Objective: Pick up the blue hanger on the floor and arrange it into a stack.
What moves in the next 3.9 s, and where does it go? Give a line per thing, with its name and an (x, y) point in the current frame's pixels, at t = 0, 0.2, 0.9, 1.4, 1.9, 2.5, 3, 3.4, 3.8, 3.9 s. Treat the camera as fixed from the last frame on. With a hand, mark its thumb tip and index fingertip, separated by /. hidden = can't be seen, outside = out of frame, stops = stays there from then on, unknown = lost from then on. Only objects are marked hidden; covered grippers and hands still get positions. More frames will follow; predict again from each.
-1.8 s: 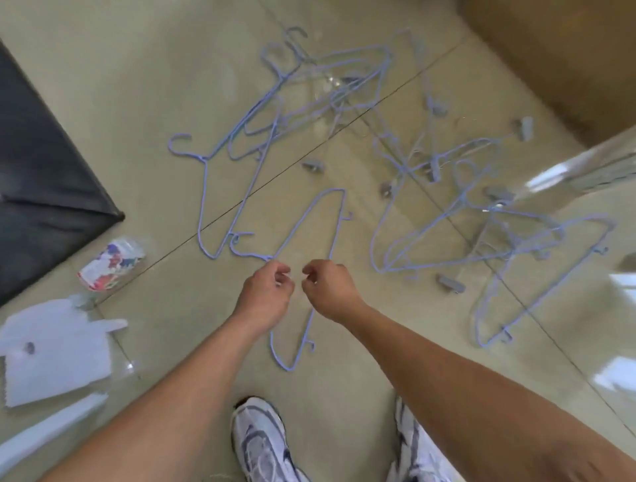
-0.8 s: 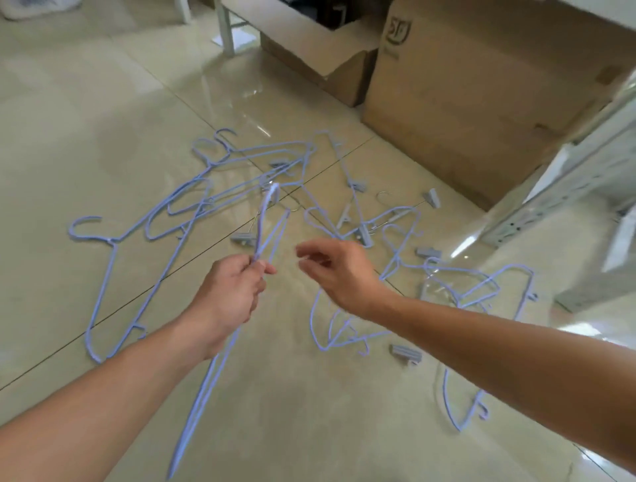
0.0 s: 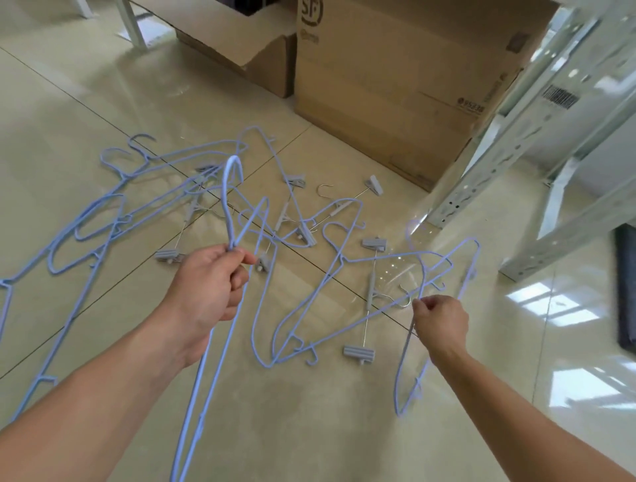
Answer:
blue plastic hanger: (219, 328) (242, 318) hidden hidden hidden hidden hidden hidden hidden hidden
blue plastic hanger: (429, 316) (382, 294) hidden hidden hidden hidden hidden hidden hidden hidden
blue plastic hanger: (268, 184) (268, 184) (264, 183) (273, 166) (223, 286) hidden hidden hidden hidden hidden
blue plastic hanger: (298, 273) (298, 273) (298, 273) (298, 273) (298, 273) (300, 271) (272, 276) (220, 307) hidden hidden
stack of blue plastic hangers: hidden hidden (177, 293) (158, 298) (193, 289) (148, 315) (187, 304) (208, 304) (197, 306) (196, 308)
left hand: (239, 254)/(254, 261) (264, 249)/(279, 257) (178, 251)/(196, 230) (152, 251)/(170, 243) (180, 233)/(193, 221) (153, 263)/(166, 263) (195, 247)/(209, 246) (218, 244)/(228, 243) (206, 251)/(218, 252) (207, 254)/(219, 253)
right hand: (420, 304)/(414, 319) (380, 286)/(376, 294) (275, 236)/(278, 237) (293, 228)/(292, 240) (238, 394)/(233, 397) (267, 287)/(270, 298) (264, 317)/(262, 330) (226, 337)/(231, 359) (314, 287)/(316, 300) (316, 289)/(315, 297)

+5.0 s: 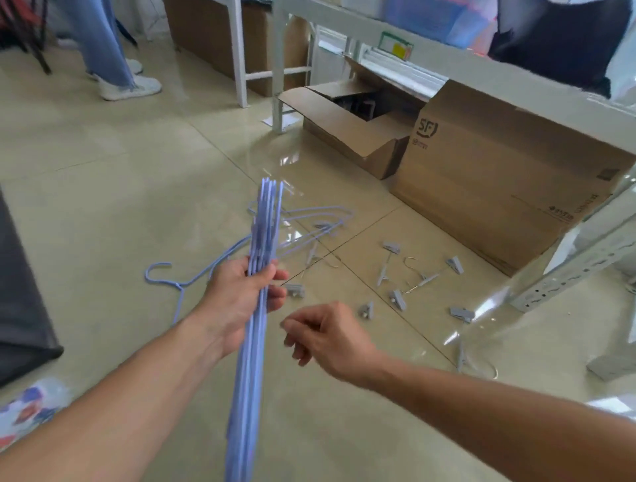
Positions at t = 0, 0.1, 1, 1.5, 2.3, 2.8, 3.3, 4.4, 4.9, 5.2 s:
blue plastic hanger: (197, 283) (197, 283) (214, 276) (236, 237) hidden hidden hidden hidden hidden hidden
blue plastic hanger: (290, 235) (290, 235) (290, 235) (290, 235) (283, 232) (303, 225) hidden hidden hidden hidden
blue plastic hanger: (301, 221) (301, 221) (301, 221) (301, 221) (301, 221) (301, 221) (301, 221) (295, 224) (308, 215) (296, 236)
stack of blue plastic hangers: (253, 323) (227, 315) (122, 316) (174, 304) (183, 284) (191, 280) hidden (199, 275) (227, 270) (254, 266)
left hand: (274, 264)/(279, 267) (248, 256)/(254, 256) (120, 272)/(128, 269) (173, 266)/(179, 262) (185, 256)/(190, 260) (193, 252)/(197, 255) unknown
right hand: (292, 324)/(290, 342) (312, 306)/(310, 319) (182, 321)/(189, 320) (237, 300)/(237, 300) (212, 271)/(222, 271) (265, 275)/(270, 281) unknown

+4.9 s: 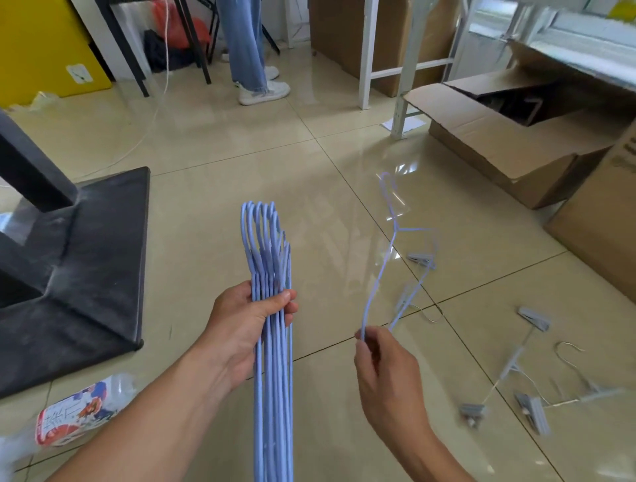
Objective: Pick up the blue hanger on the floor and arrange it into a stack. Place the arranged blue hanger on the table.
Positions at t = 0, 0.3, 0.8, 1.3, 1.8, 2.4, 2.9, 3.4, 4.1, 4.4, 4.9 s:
blue plastic hanger: (399, 266) (375, 297) (321, 365) hidden hidden hidden hidden hidden hidden hidden hidden
stack of blue plastic hangers: (272, 333) (303, 340) (294, 361) (288, 378) (274, 392) (260, 403) (309, 362) (301, 347) (468, 90) hidden hidden
left hand: (290, 297)/(289, 293) (316, 283)/(321, 285) (309, 296)/(308, 290) (312, 295)/(308, 289) (309, 324)/(300, 315) (296, 403)/(287, 386) (238, 343)/(270, 283) (220, 314)/(265, 285) (318, 8)/(392, 15) unknown

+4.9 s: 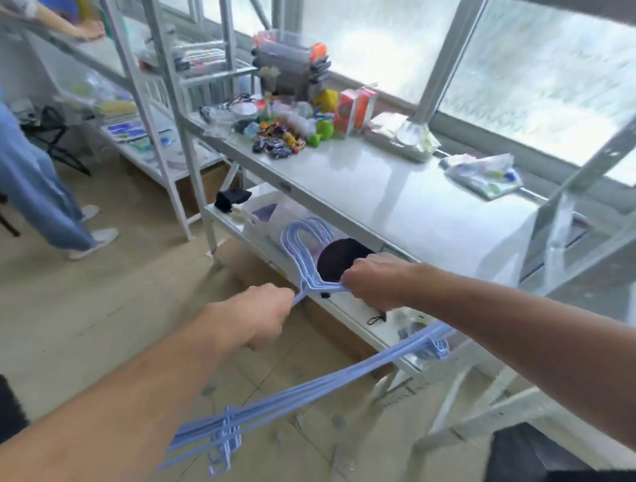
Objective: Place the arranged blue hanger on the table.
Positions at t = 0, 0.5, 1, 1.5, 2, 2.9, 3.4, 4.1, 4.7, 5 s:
stack of blue plastic hangers: (320, 338) (410, 261) (481, 233) (489, 234) (493, 228) (496, 228) (492, 233) (493, 227) (465, 226) (465, 226)
left hand: (268, 316)/(277, 314) (359, 263)/(368, 249) (455, 246)/(450, 237) (468, 250)/(465, 241) (466, 234)/(462, 223) (479, 223)/(463, 205) (471, 244)/(469, 240) (473, 223)/(458, 221) (262, 280)/(256, 258) (213, 341)/(209, 322)
right hand: (366, 285)/(361, 293) (442, 212)/(436, 219) (488, 192)/(491, 194) (491, 196)/(488, 201) (494, 196)/(488, 202) (482, 198)/(484, 202) (490, 196)/(483, 203) (496, 192)/(489, 194) (306, 272)/(304, 256) (268, 335)/(269, 320)

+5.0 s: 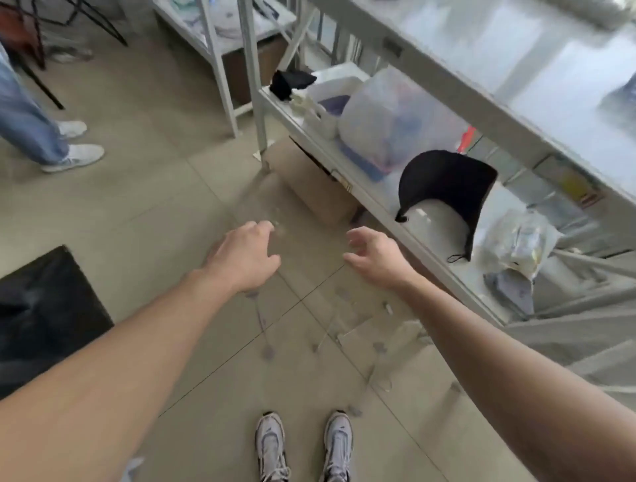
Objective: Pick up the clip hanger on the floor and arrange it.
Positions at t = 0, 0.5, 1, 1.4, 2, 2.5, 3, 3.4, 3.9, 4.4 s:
gray metal clip hanger: (261, 320) (261, 320) (280, 338) (297, 342) (288, 342) (298, 339) (307, 341) (310, 339) hidden hidden
gray metal clip hanger: (329, 323) (329, 323) (329, 323) (330, 326) (308, 325) (300, 333) (306, 331) (304, 333) hidden hidden
gray metal clip hanger: (363, 323) (363, 323) (363, 323) (363, 323) (363, 323) (363, 323) (363, 325) (333, 324) (318, 329) hidden
bunch of gray clip hangers: hidden hidden hidden hidden hidden hidden hidden hidden (316, 325) (336, 338)
left hand: (279, 254)/(272, 229) (265, 329)/(264, 320) (270, 319)/(276, 313) (285, 314)/(283, 322) (281, 309)/(286, 314) (304, 312)/(309, 314) (304, 313)/(308, 316) (308, 311)/(313, 312) (322, 313)/(324, 316) (343, 328)/(346, 331)
right hand: (347, 257)/(347, 238) (288, 328)/(285, 324) (298, 328)/(295, 328) (345, 330)/(344, 331) (319, 314)/(321, 315) (303, 319)/(305, 310) (364, 321)/(364, 319) (333, 316)/(332, 316) (327, 322)/(326, 317) (389, 388)/(389, 389)

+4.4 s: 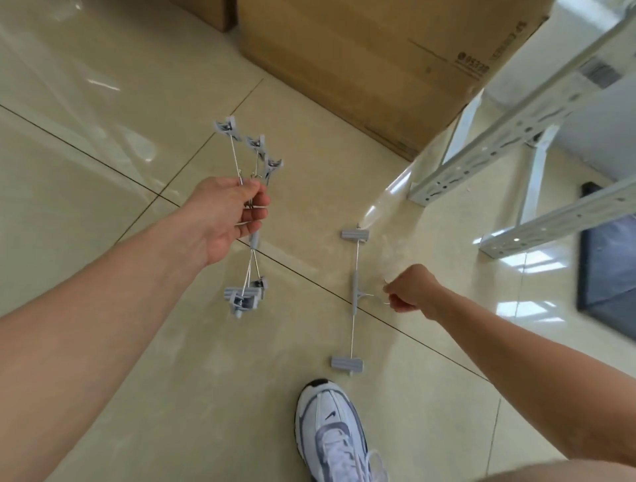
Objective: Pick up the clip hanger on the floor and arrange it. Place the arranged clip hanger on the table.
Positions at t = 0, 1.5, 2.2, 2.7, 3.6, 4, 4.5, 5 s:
gray metal clip hanger: (355, 296) (220, 164) hidden hidden hidden hidden hidden hidden
bunch of gray clip hangers: (248, 217) (196, 161) hidden hidden hidden hidden hidden hidden
left hand: (258, 184)/(267, 190) (214, 126)/(223, 139) unknown
right hand: (392, 293)/(394, 295) (268, 160)/(264, 160) unknown

